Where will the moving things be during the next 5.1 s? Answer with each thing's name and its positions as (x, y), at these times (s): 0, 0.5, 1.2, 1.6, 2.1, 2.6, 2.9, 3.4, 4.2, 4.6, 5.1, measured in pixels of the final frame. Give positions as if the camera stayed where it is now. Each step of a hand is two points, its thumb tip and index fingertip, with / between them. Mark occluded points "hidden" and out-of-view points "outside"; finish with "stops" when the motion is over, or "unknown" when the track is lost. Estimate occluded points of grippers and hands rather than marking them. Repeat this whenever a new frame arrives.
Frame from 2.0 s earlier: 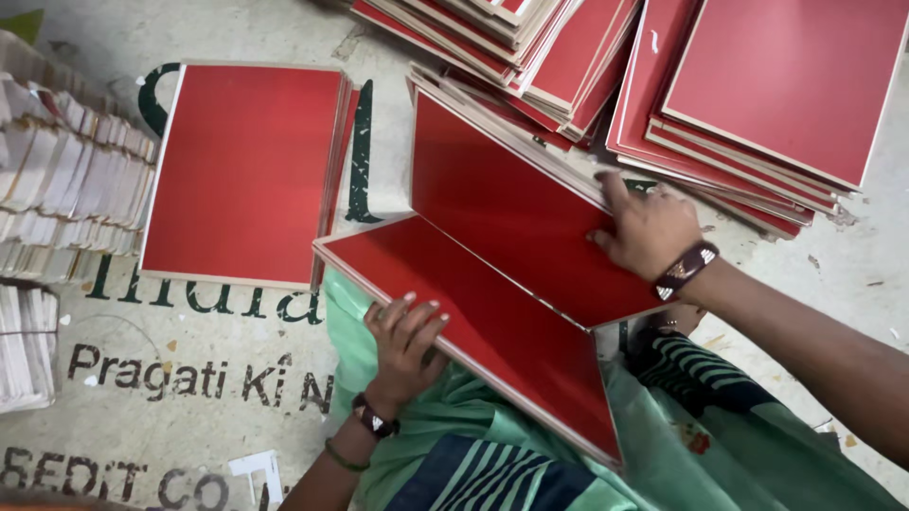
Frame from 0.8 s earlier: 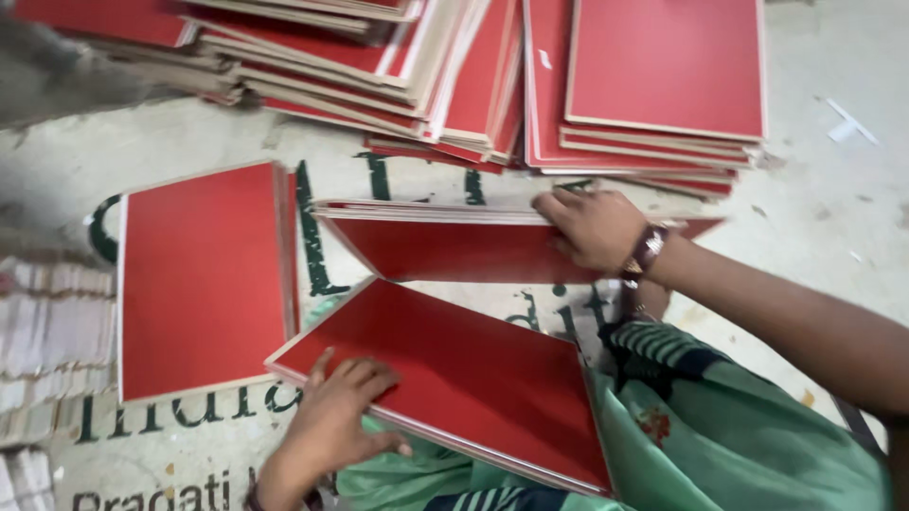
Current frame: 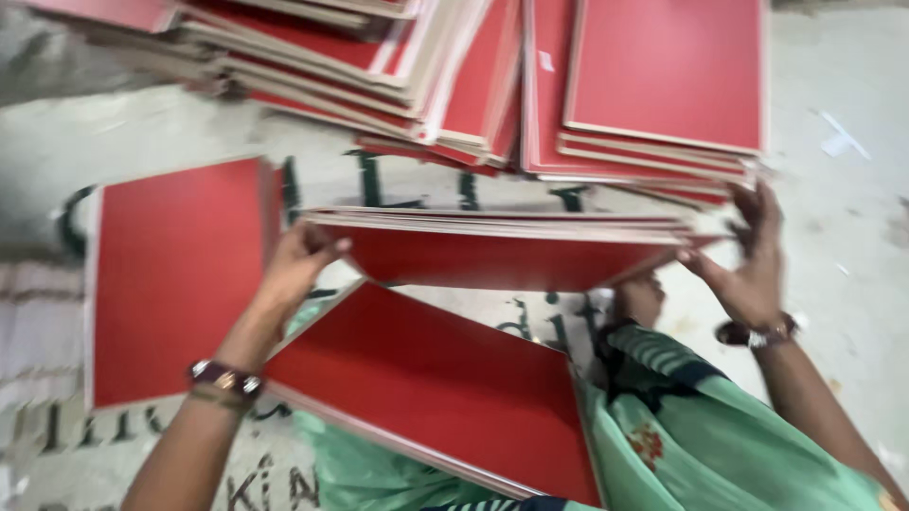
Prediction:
bundle of red cardboard sheets: (490, 250) (483, 251) (474, 234) (480, 209) (159, 130) outside (119, 273) (138, 278) stops
bundle of red cardboard sheets: (440, 390) (440, 390) (440, 390) (440, 390) (440, 390) (440, 390) (440, 390) (404, 352) (474, 269) (470, 271) (465, 294)
left hand: (349, 241)/(329, 241) (345, 244)/(327, 241) (332, 238)/(325, 239) (340, 219)/(337, 208) (102, 330)/(64, 308) (94, 360)/(80, 358) (107, 350)/(116, 351) (239, 383)/(199, 356) (476, 231)/(371, 199) (462, 246)/(364, 212) (443, 276)/(345, 242)
right hand: (673, 252)/(737, 177) (629, 267)/(643, 240) (601, 249)/(606, 244) (604, 229)/(607, 217) unknown

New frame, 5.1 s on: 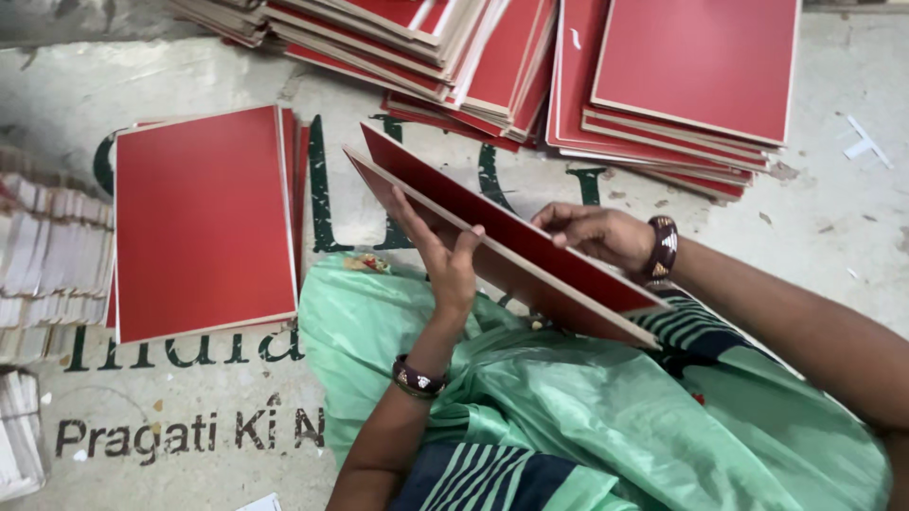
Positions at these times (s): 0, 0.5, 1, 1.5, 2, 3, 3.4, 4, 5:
bundle of red cardboard sheets: (494, 255) (492, 255) (493, 244) (489, 250) (494, 235) (504, 232) (498, 223) (497, 221) (491, 227)
left hand: (480, 226)/(396, 188) (474, 238)/(464, 198) (481, 232)/(461, 192) (467, 235)/(454, 200) (455, 253)/(439, 225) (469, 229)/(455, 194) (468, 236)/(453, 201) (467, 232)/(450, 198) (462, 229)/(463, 197)
right hand: (558, 240)/(533, 229) (549, 252)/(521, 239) (543, 241)/(518, 232) (508, 224)/(496, 225) (552, 173)/(535, 139) (516, 212)/(502, 193) (540, 202)/(540, 177) (515, 206)/(499, 170) (525, 204)/(510, 202)

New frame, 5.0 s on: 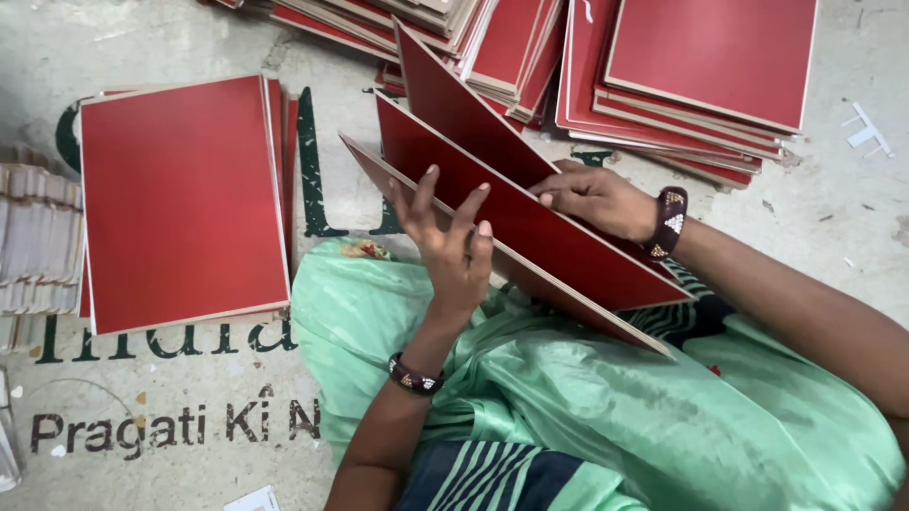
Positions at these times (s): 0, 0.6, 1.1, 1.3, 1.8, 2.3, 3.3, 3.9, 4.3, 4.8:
bundle of red cardboard sheets: (504, 220) (509, 226) (509, 229) (509, 228) (508, 219) (517, 221) (508, 205) (517, 203) (516, 210) (518, 223)
left hand: (484, 227)/(485, 192) (486, 226)/(495, 187) (483, 226)/(484, 193) (483, 229)/(485, 195) (486, 225)/(491, 190) (498, 203)/(499, 157) (474, 233)/(483, 193) (498, 195)/(501, 160) (508, 189)/(496, 141) (504, 198)/(497, 149)
right hand: (548, 199)/(529, 195) (540, 205)/(527, 207) (536, 209)/(521, 206) (537, 211)/(519, 207) (566, 205)/(518, 163) (535, 230)/(515, 188) (561, 202)/(569, 178) (564, 186)/(543, 163) (539, 218)/(523, 195) (537, 218)/(532, 223)

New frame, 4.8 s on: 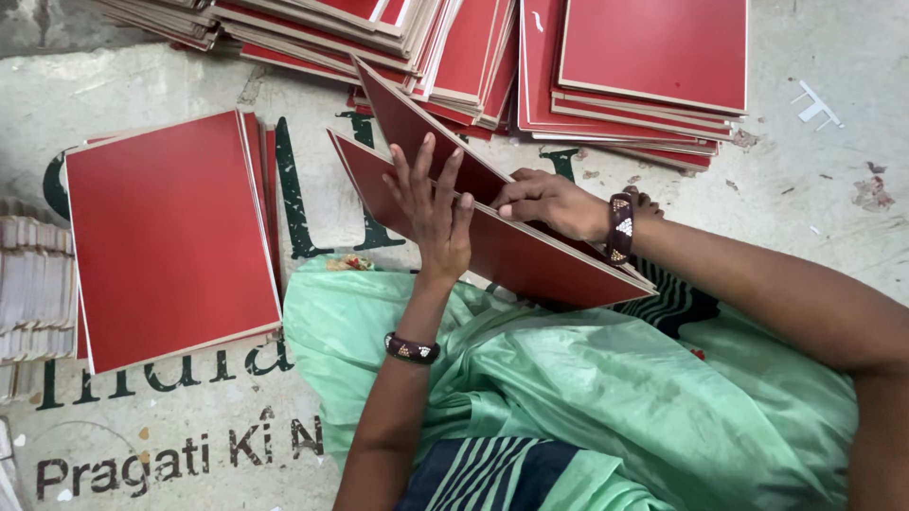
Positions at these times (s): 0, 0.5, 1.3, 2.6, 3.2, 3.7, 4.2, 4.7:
bundle of red cardboard sheets: (486, 216) (492, 204) (487, 204) (500, 170) (499, 168) (440, 215) (134, 221) (163, 234)
left hand: (469, 193)/(458, 150) (456, 227)/(449, 191) (498, 185)/(451, 142) (388, 195)/(363, 176) (383, 199)/(372, 181) (320, 335)/(328, 309) (105, 303)/(123, 280) (107, 290)/(90, 291)
right hand: (503, 210)/(501, 216) (536, 182)/(515, 140) (540, 217)/(531, 163) (617, 143)/(652, 76) (636, 125)/(635, 101) (483, 45)/outside (531, 168)/(520, 146) (594, 164)/(591, 138)

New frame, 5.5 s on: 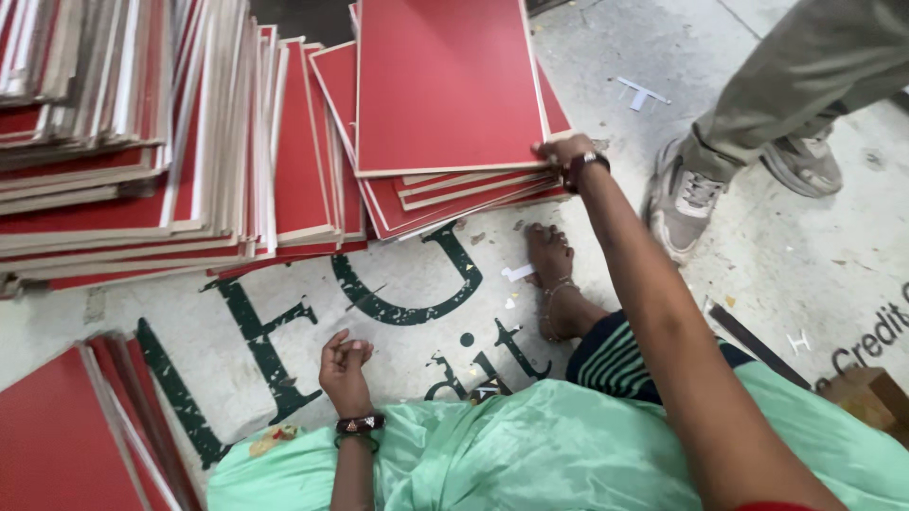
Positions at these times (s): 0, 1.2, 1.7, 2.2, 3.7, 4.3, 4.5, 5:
bundle of red cardboard sheets: (447, 78) (463, 302) (425, 397) (375, 378) (367, 407) (353, 419) (373, 393) (402, 388)
left hand: (356, 335)/(345, 322) (519, 441)/(530, 444) (412, 406)/(407, 396) (388, 345)/(299, 345) (373, 375)/(296, 349) (359, 384)/(286, 354) (346, 400)/(273, 369) (346, 405)/(271, 375)
right hand: (517, 140)/(530, 143) (513, 255)/(519, 223) (369, 350)/(375, 301) (415, 339)/(401, 325) (401, 370)/(383, 359) (399, 389)/(351, 379) (435, 304)/(403, 298) (468, 302)/(435, 278)

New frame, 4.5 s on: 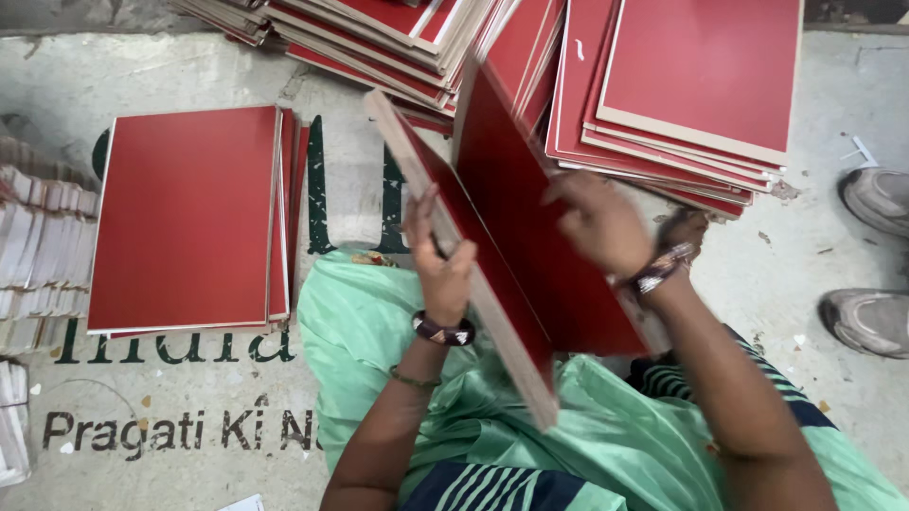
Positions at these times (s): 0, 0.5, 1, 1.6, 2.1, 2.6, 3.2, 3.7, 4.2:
bundle of red cardboard sheets: (504, 241) (524, 250) (528, 234) (552, 232) (544, 230) (528, 228) (538, 225) stops
left hand: (463, 245)/(431, 187) (461, 249)/(428, 190) (500, 230)/(469, 167) (536, 217)/(508, 154) (492, 230)/(464, 172) (480, 235)/(449, 179) (519, 223)/(492, 166) (518, 225)/(490, 168) (523, 225)/(495, 172)
right hand: (576, 215)/(552, 196) (601, 230)/(585, 197) (532, 238)/(535, 192) (549, 240)/(557, 179) (606, 222)/(606, 169) (598, 232)/(571, 167) (534, 247)/(547, 192) (553, 241)/(546, 200) (547, 245)/(538, 211)

